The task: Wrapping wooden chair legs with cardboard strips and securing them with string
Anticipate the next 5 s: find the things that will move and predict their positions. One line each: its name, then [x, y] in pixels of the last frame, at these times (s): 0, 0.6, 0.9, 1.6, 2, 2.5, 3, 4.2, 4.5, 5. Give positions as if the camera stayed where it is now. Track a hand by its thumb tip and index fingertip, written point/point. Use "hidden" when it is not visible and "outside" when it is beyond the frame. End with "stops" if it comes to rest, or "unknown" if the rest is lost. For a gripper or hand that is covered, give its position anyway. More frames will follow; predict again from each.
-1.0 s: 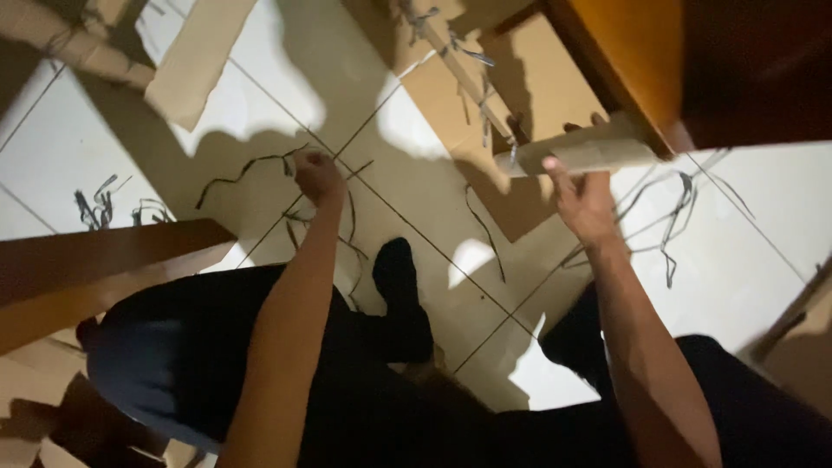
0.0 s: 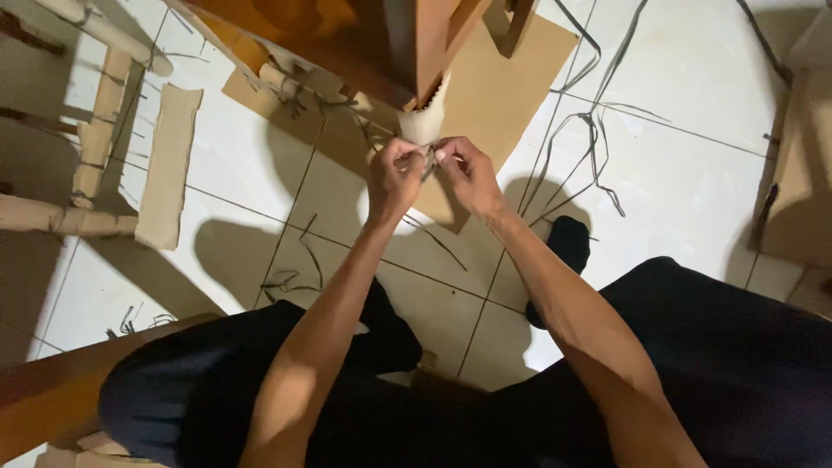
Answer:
curled corrugated cardboard strip: [421, 126] [414, 147] [416, 156] [434, 175] [432, 176] [431, 179] [429, 178] [427, 165] [425, 158] [419, 159]
dark gray string piece: [428, 159] [459, 186] [495, 214] [470, 183] [477, 164] [461, 153] [458, 160] [458, 129] [456, 134] [447, 153]
left hand: [417, 156]/[419, 153] [412, 163]/[392, 153] [428, 163]/[403, 162] [442, 183]/[419, 179] [443, 183]/[422, 171] [453, 181]/[428, 159] [450, 175]/[437, 161] [450, 162]/[436, 153] [444, 160]/[433, 146] [439, 158]/[419, 130]
right hand: [440, 154]/[439, 158] [476, 144]/[467, 146] [509, 142]/[503, 149] [464, 146]/[450, 146] [490, 121]/[480, 123] [454, 124]/[436, 119] [486, 132]/[482, 139] [465, 123]/[468, 122] [447, 126]/[438, 135] [421, 178]/[417, 150]

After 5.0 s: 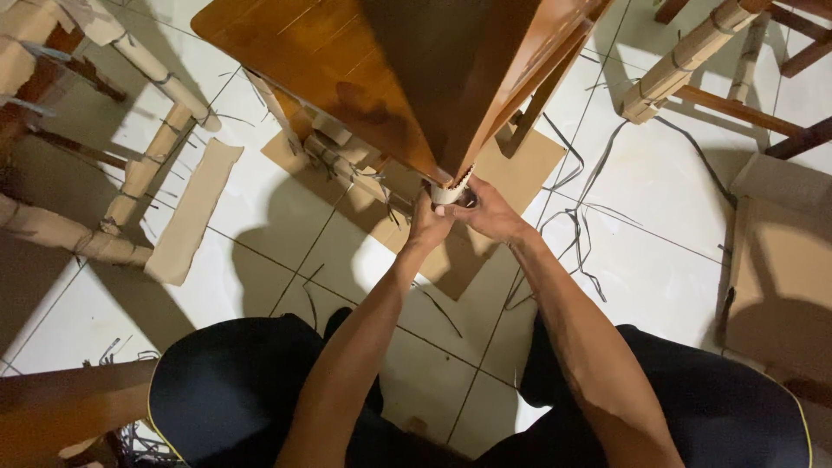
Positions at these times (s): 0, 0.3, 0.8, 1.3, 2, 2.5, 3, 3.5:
dark gray string piece: [465, 199] [432, 205] [389, 177] [425, 204] [437, 207] [439, 207] [433, 215] [430, 224]
left hand: [455, 207]/[441, 183] [415, 192]/[417, 176] [402, 175]/[405, 172] [407, 172]/[412, 174] [423, 195]/[422, 210] [431, 202]/[427, 222] [426, 226]/[426, 246] [453, 240]/[450, 257]
right hand: [447, 210]/[446, 188] [441, 211]/[442, 192] [444, 215]/[439, 193] [439, 213]/[438, 192] [444, 209]/[450, 191] [461, 220]/[463, 213] [459, 223]/[455, 217] [442, 235]/[431, 225]

